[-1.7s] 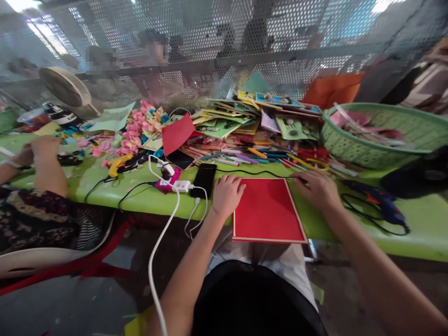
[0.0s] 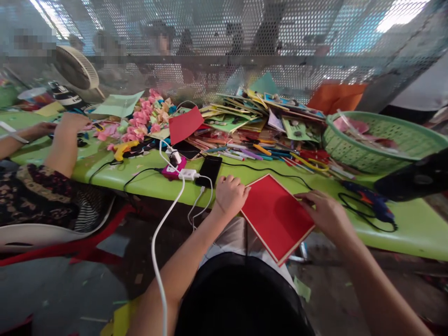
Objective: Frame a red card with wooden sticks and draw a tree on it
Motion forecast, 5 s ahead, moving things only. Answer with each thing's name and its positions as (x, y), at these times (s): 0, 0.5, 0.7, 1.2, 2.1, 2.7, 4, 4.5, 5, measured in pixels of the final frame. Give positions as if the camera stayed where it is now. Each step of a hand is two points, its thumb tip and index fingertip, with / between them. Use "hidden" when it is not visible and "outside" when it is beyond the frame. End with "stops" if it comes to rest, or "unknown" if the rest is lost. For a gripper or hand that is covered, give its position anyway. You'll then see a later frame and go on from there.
red card with wooden stick frame: (277, 217) (283, 212) (280, 209) (277, 199) (275, 196) stops
left hand: (249, 188)/(243, 193) (248, 190)/(249, 185) (250, 186)/(252, 178) (246, 183)/(248, 172) (244, 179)/(247, 169) stops
right hand: (301, 200)/(292, 198) (286, 183)/(277, 184) (283, 180)/(275, 181) (303, 190)/(296, 182) (299, 178)/(293, 170) (303, 192)/(296, 180) (301, 191)/(295, 179) (306, 198)/(299, 186) (303, 198)/(297, 187)

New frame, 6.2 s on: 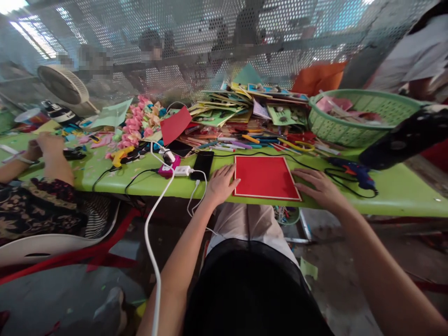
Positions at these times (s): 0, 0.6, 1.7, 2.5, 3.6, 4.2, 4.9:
left hand: (237, 180)/(237, 166) (244, 191)/(240, 171) (236, 166)/(236, 158) stops
right hand: (295, 184)/(288, 173) (290, 194)/(288, 174) (291, 174)/(287, 162) (288, 172)/(281, 161) stops

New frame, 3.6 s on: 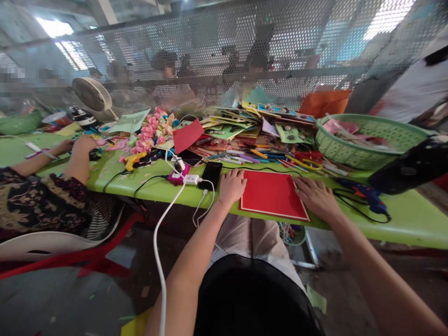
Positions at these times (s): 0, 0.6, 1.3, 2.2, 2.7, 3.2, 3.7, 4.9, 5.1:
left hand: (245, 180)/(244, 171) (242, 179)/(244, 171) (244, 179)/(245, 171) (243, 189)/(245, 178) (243, 189)/(246, 177) (244, 188)/(245, 178) (245, 180)/(245, 175) stops
right hand: (296, 188)/(291, 178) (296, 188)/(290, 177) (296, 187)/(290, 177) (301, 197)/(294, 184) stops

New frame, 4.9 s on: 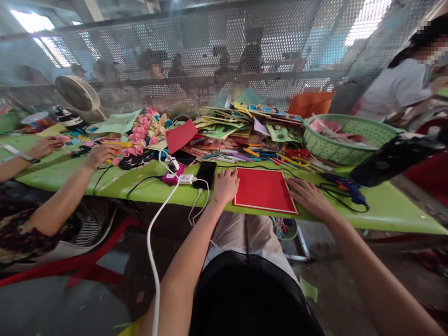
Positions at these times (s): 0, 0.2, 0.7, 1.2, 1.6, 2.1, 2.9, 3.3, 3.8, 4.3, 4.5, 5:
left hand: (238, 179)/(237, 170) (238, 179)/(238, 170) (237, 179)/(238, 171) (239, 179)/(237, 169) (239, 178)/(236, 169) (240, 178)/(235, 166) (241, 180)/(237, 170) (245, 182)/(239, 171) (242, 184)/(241, 171) (247, 184)/(242, 172) stops
right hand: (289, 192)/(283, 179) (289, 192)/(283, 179) (289, 192)/(283, 179) (290, 191)/(282, 178) (288, 190)/(283, 178) (287, 193)/(283, 178) (287, 196)/(283, 182) (263, 163)/(257, 151) (222, 140)/(221, 142) (238, 154)/(233, 155) (240, 157)/(235, 159) (243, 161)/(235, 162)

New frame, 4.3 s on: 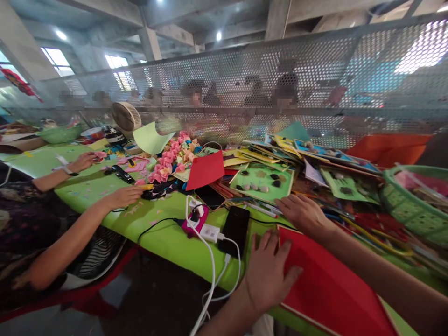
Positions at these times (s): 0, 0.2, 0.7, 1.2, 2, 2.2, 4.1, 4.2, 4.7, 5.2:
green framed card with pebbles: (263, 182) (263, 182) (263, 182) (263, 182) (266, 187) (266, 187) (323, 148) (323, 151) stops
left hand: (305, 269)/(292, 239) (304, 270)/(292, 240) (303, 270)/(294, 241) (302, 271)/(294, 244) (304, 273)/(294, 243) (303, 272)/(294, 244) (287, 271)/(289, 243) (287, 270)/(291, 244) (299, 271)/(293, 243) (302, 271)/(294, 244)
right hand: (285, 207)/(276, 206) (287, 211)/(278, 212) (289, 216)/(277, 215) (284, 214)/(280, 213) (290, 194)/(294, 196) (288, 193)/(294, 193) (342, 144)/(346, 140) (346, 144)/(350, 141) (314, 167)/(310, 165) (289, 215)/(287, 217)

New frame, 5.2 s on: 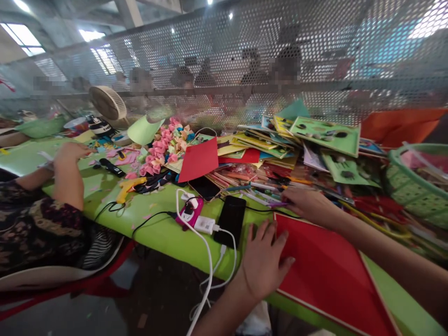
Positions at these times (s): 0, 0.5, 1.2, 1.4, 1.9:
right hand: (286, 203)/(284, 205) (276, 194)/(270, 192) (240, 158)/(234, 154) (226, 160)/(226, 155) (228, 164)/(220, 158)

